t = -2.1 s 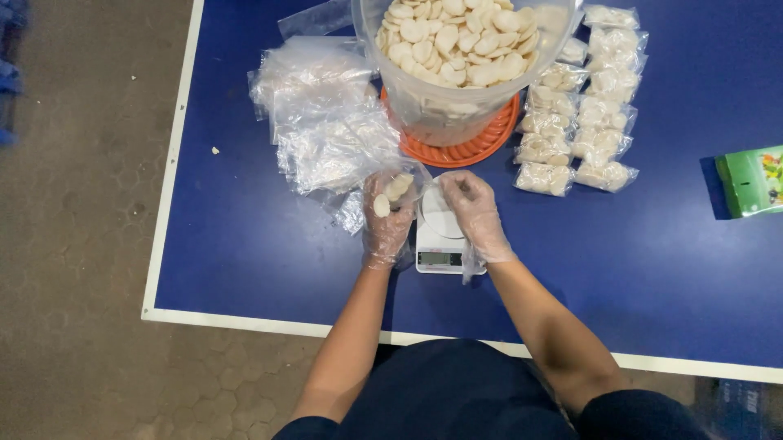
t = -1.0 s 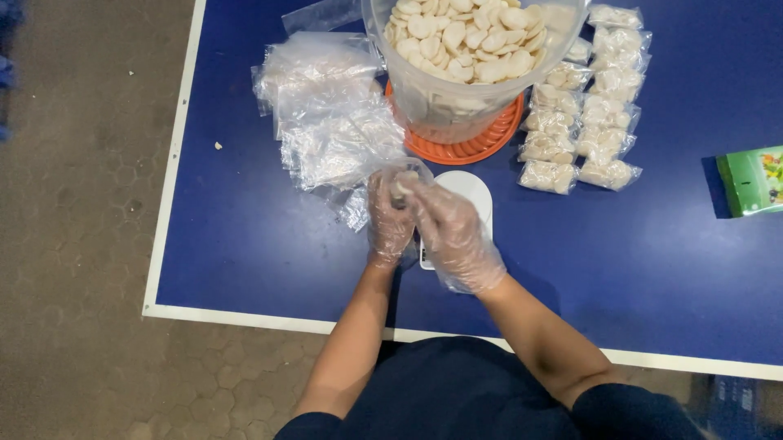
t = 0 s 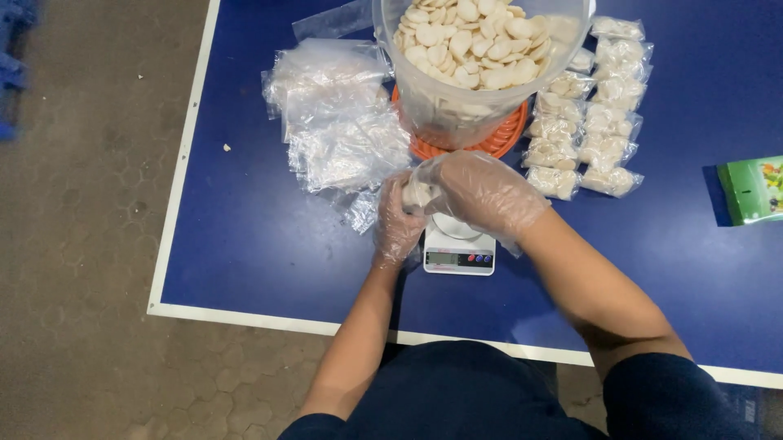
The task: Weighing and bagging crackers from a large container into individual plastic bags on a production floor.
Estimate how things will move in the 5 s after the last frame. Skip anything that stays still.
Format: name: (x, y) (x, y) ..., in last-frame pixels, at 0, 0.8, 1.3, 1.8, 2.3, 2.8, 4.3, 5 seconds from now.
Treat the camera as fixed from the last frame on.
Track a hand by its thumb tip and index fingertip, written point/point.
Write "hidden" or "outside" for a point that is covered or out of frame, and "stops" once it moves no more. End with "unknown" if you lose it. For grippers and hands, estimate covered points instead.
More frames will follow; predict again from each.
right hand: (429, 205)/(424, 190) (428, 108)/(430, 110) (475, 63)/(437, 40) (461, 47)/(458, 38) outside (453, 138)/(434, 139) (476, 35)/(491, 19) unknown

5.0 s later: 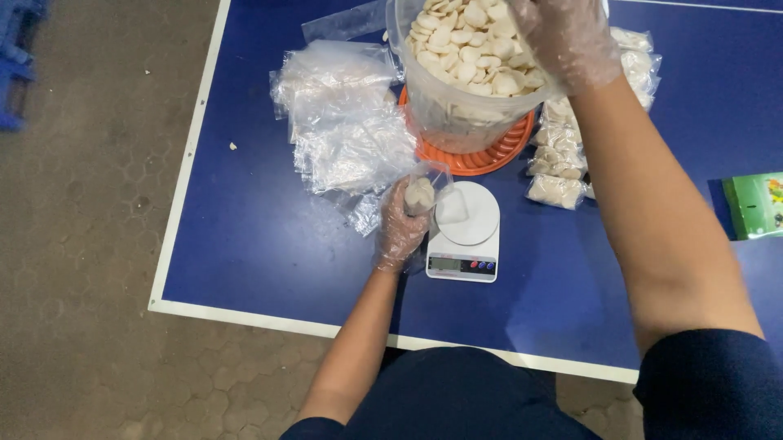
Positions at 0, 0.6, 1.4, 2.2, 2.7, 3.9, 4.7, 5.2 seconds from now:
clear plastic bag of crackers: (422, 193) (421, 195) (422, 195) (423, 194) (422, 195) (482, 175) (499, 278) (467, 315)
left hand: (428, 203)/(411, 177) (432, 210)/(415, 179) (427, 206)/(413, 178) (429, 205)/(418, 179) (429, 205)/(419, 180) (432, 212)/(432, 172) (517, 298)/(515, 264) (501, 326)/(516, 288)

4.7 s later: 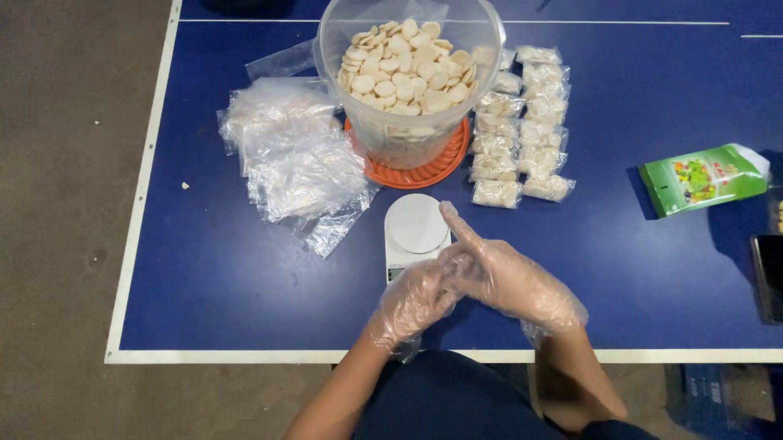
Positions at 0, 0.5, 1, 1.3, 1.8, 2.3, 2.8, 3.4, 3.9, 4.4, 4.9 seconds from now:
clear plastic bag of crackers: (448, 276) (420, 314) (419, 308) (418, 280) (420, 287) (420, 253) (423, 222) stops
left hand: (467, 293)/(462, 261) (449, 319)/(461, 283) (438, 312)/(452, 294) (434, 275)/(441, 259) (425, 272)/(425, 265) (435, 262)/(426, 231) (416, 214)/(412, 201) (346, 214)/(360, 204) (350, 218)/(364, 207) (360, 216)/(369, 207) (438, 235)/(423, 184)
right hand: (447, 292)/(439, 207) (447, 311)/(429, 237) (482, 255)/(485, 195) (415, 294)/(417, 240) (416, 279)/(421, 264) (430, 243)/(422, 233) (423, 216)/(427, 202) (470, 213)/(458, 229) (473, 218)/(473, 246) (477, 217)/(474, 249) (482, 213)/(475, 240)

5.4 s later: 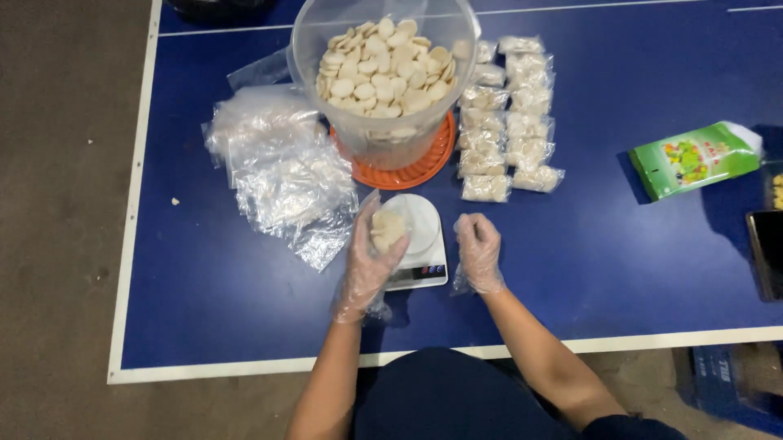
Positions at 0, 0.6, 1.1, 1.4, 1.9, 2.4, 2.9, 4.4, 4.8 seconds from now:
clear plastic bag of crackers: (389, 229) (382, 244) (397, 224) (409, 230) (414, 227) (412, 230) (407, 237) (410, 244) (408, 247)
left hand: (411, 239)/(377, 194) (385, 243)/(373, 226) (385, 218)/(370, 199) (405, 220)/(393, 209) (410, 226)/(395, 205) (421, 236)/(402, 205) (405, 225)/(398, 215) (417, 244)/(412, 229) (413, 236)/(410, 224)
right hand: (462, 215)/(458, 229) (412, 238)/(418, 195) (532, 179)/(501, 168) (411, 251)/(420, 206) (411, 247)/(420, 208) (418, 239)/(427, 211) (414, 252)/(417, 222) (419, 240)/(420, 230) (419, 253)/(411, 232)

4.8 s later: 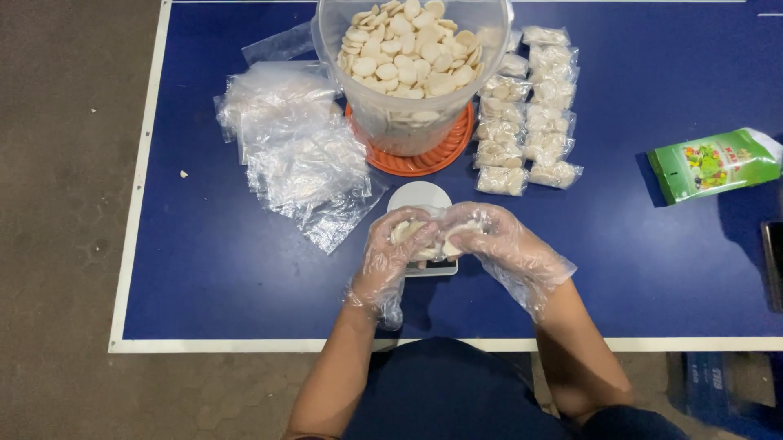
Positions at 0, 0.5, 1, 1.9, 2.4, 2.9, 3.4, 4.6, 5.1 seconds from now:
clear plastic bag of crackers: (428, 238) (427, 238) (430, 238) (413, 238) (386, 241) (359, 227) (397, 215) (432, 236) (460, 244)
small bunch of white crackers: (466, 229) (469, 227) (471, 226) (474, 224) (465, 222) (491, 26) hidden hidden hidden
left hand: (437, 227)/(433, 215) (443, 226)/(434, 208) (444, 229)/(436, 216) (411, 225)/(401, 212) (393, 230)/(385, 219) (348, 214)/(352, 206) (382, 200)/(378, 177) (405, 200)/(427, 197) (468, 279)/(463, 211)
right hand: (441, 244)/(434, 223) (446, 242)/(442, 227) (450, 232)/(444, 226) (463, 240)/(453, 232) (462, 239)/(447, 240) (469, 32)/(480, 2) (465, 199)/(470, 153) (469, 214)/(468, 210) (442, 232)/(449, 223)

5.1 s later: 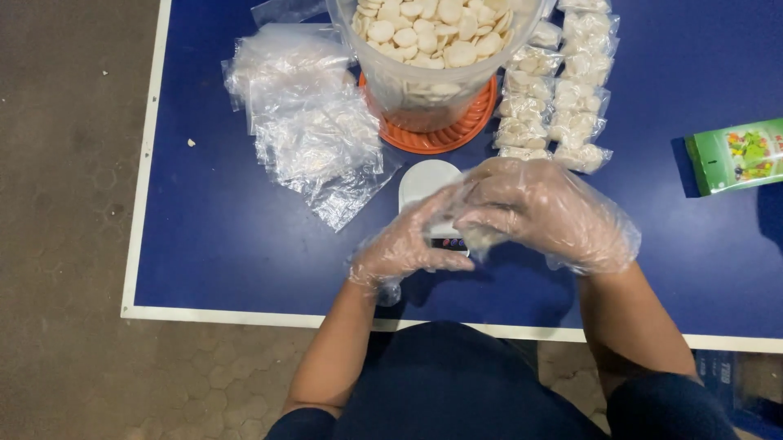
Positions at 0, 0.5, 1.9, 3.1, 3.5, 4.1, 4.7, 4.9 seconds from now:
clear plastic bag of crackers: (475, 232) (463, 258) (441, 198) (444, 190) (444, 190) (444, 190) (439, 181) (435, 169)
left hand: (480, 270)/(480, 196) (469, 263)/(452, 243) (433, 198)/(426, 168) (385, 177)/(385, 184) (389, 190)/(389, 189) (389, 191)/(388, 189) (417, 166)/(419, 165) (429, 170)/(430, 169)
right hand: (457, 219)/(464, 209) (516, 238)/(511, 225) (447, 202)/(446, 179) (485, 197)/(483, 194) (480, 204)/(478, 203) (495, 183)/(493, 181) (492, 181)/(485, 183) (494, 181)/(485, 183)

